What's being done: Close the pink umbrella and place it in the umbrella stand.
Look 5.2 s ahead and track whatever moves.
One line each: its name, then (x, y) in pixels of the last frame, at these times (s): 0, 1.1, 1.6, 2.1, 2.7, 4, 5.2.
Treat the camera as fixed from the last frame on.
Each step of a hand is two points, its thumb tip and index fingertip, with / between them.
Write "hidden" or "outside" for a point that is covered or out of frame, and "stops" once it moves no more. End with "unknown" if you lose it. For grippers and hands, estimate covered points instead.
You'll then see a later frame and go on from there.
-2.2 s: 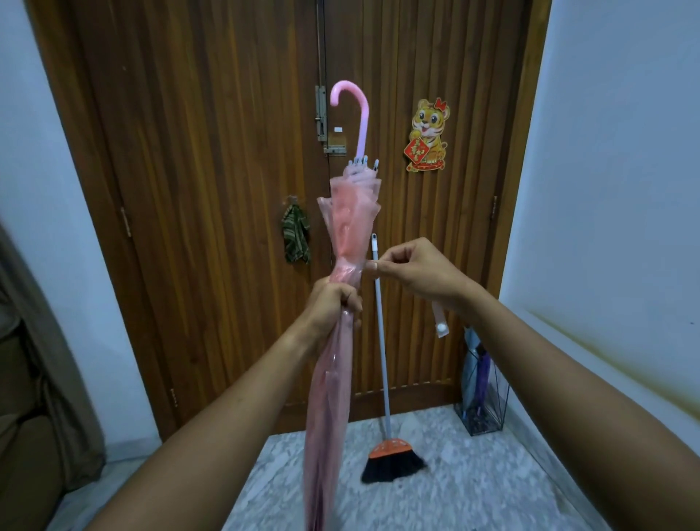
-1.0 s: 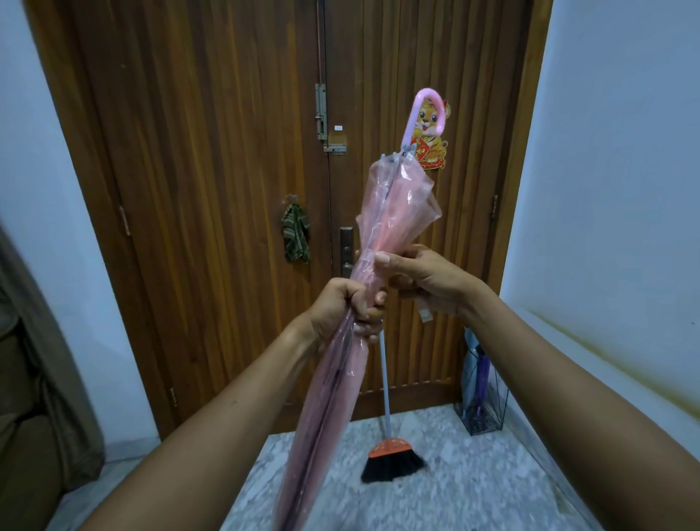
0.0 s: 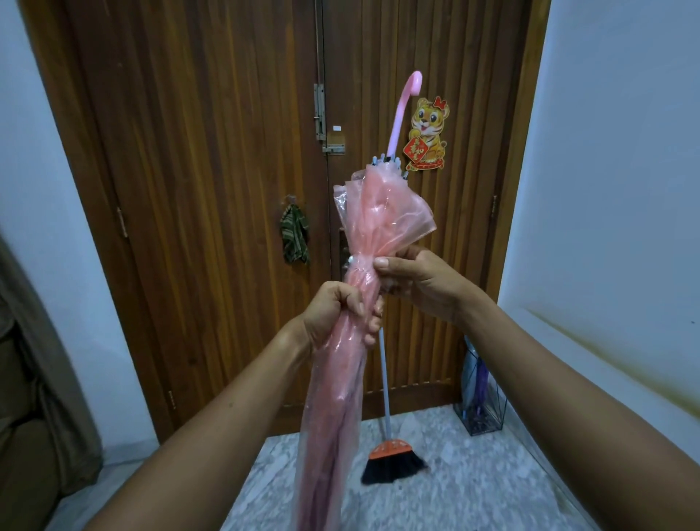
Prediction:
pink umbrella: (350, 326) (361, 327) (350, 324) (359, 318) (353, 321) (308, 330) (491, 252)
left hand: (367, 320)/(382, 314) (380, 307)/(381, 301) (356, 298)/(368, 300) (374, 278)/(366, 264) (342, 262)/(369, 260) (311, 260)/(347, 272) (487, 236)/(491, 231)
right hand: (374, 266)/(375, 270) (369, 274)/(379, 284) (376, 270)/(372, 275) (380, 260)/(388, 264) (369, 256)/(365, 254) (329, 276)/(333, 277) (495, 237)/(493, 227)

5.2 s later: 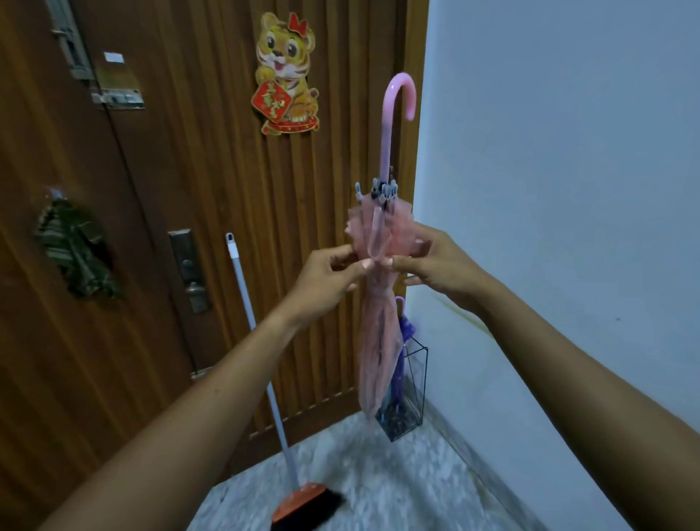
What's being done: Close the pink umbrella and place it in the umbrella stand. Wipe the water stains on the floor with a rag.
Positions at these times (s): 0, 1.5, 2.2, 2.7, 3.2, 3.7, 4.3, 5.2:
pink umbrella: (381, 290) (404, 375) (404, 394) (413, 371) stops
green plaid rag: (74, 247) (74, 247) (74, 247) (74, 247) (74, 247) (74, 247) (80, 249) (91, 227)
left hand: (370, 260)/(378, 248) (406, 312)/(402, 316) (404, 333)/(402, 332) (359, 312)/(360, 308) (225, 289)/(224, 286) (110, 246)/(102, 241) (59, 215)/(49, 198) (33, 179)/(39, 185)
right hand: (384, 261)/(381, 239) (409, 316)/(409, 314) (414, 336)/(411, 333) (372, 307)/(372, 308) (246, 287)/(245, 280) (147, 242)/(148, 236) (92, 211)/(92, 207) (80, 182)/(80, 188)

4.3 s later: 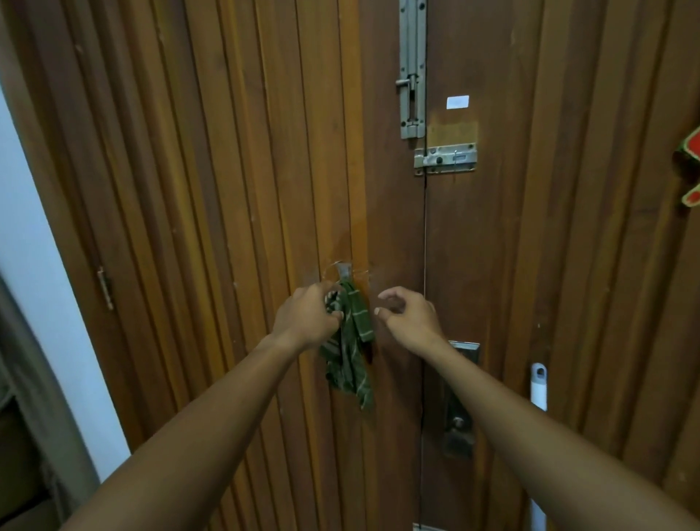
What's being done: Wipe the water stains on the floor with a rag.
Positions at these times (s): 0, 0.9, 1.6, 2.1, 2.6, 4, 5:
green plaid rag: (349, 337) (352, 312) outside hidden hidden outside outside
left hand: (343, 311)/(339, 284) (331, 260)/(335, 269) outside unknown
right hand: (375, 307)/(377, 300) (374, 269)/(372, 277) outside unknown

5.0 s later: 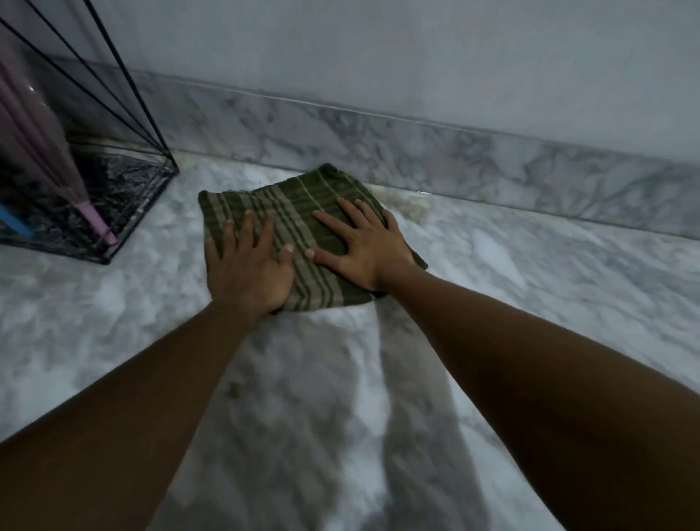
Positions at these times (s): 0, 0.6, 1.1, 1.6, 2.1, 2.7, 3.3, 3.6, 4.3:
green plaid rag: (304, 239) (436, 242) (492, 305) (499, 454) (594, 342) outside outside outside (654, 518)
left hand: (288, 241)/(267, 211) (429, 249)/(420, 217) (481, 310)/(475, 268) (473, 466)/(458, 396) (601, 372)/(555, 321) outside outside outside outside/(583, 473)
right hand: (310, 248)/(318, 209) (440, 234)/(463, 212) (503, 309)/(530, 274) (517, 494)/(546, 411) (616, 358)/(602, 300) outside outside outside outside/(655, 476)

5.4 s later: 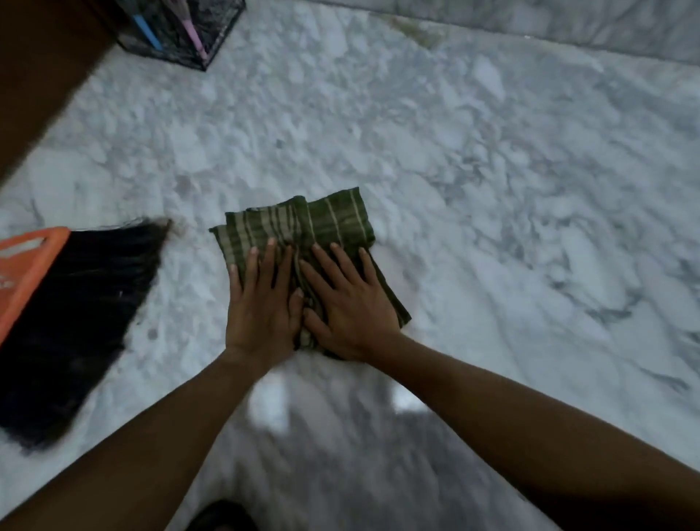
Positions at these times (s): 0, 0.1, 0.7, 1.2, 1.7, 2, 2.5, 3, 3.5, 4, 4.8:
green plaid rag: (303, 263) (338, 288) (585, 348) (374, 376) (561, 449) outside outside (535, 403) hidden hidden hidden
left hand: (295, 289)/(282, 254) (335, 317)/(325, 278) (560, 369)/(568, 326) (370, 424)/(362, 371) (609, 528)/(559, 455) outside outside (519, 432)/(501, 412) unknown
right hand: (304, 306)/(306, 263) (345, 338)/(345, 290) (572, 390)/(599, 345) (397, 461)/(394, 383) outside/(596, 460) outside outside (584, 449)/(556, 428) unknown

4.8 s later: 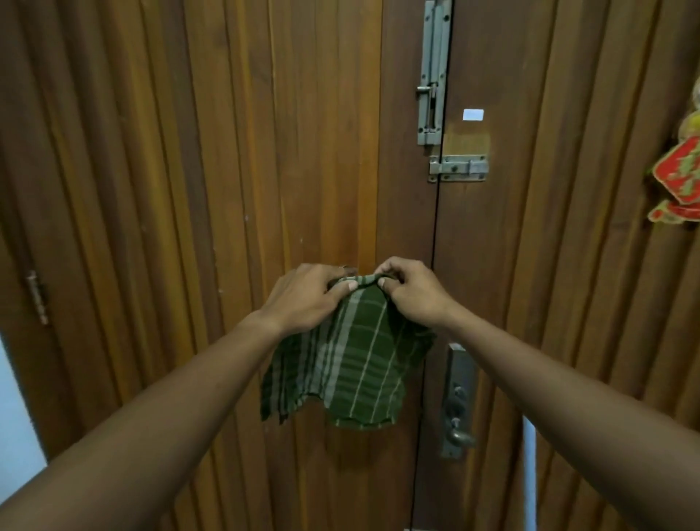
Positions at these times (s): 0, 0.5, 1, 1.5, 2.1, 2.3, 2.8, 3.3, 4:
green plaid rag: (352, 350) (332, 332) (336, 340) (353, 350) (346, 353) (346, 353) (346, 353) hidden hidden
broom with orange and black head: (529, 482) (529, 482) (529, 482) (529, 482) (529, 482) (529, 482) outside outside hidden
left hand: (358, 280)/(348, 297) (326, 257)/(328, 271) (321, 275)/(330, 276) (337, 298)/(339, 293) (457, 472)/(454, 472) (518, 482)/(515, 464) (546, 502)/(546, 501) outside unknown
right hand: (379, 278)/(373, 284) (334, 258)/(343, 270) (346, 280)/(346, 279) (363, 303)/(364, 302) (490, 440)/(484, 445) (538, 442)/(533, 448) (550, 457)/(549, 468) outside unknown

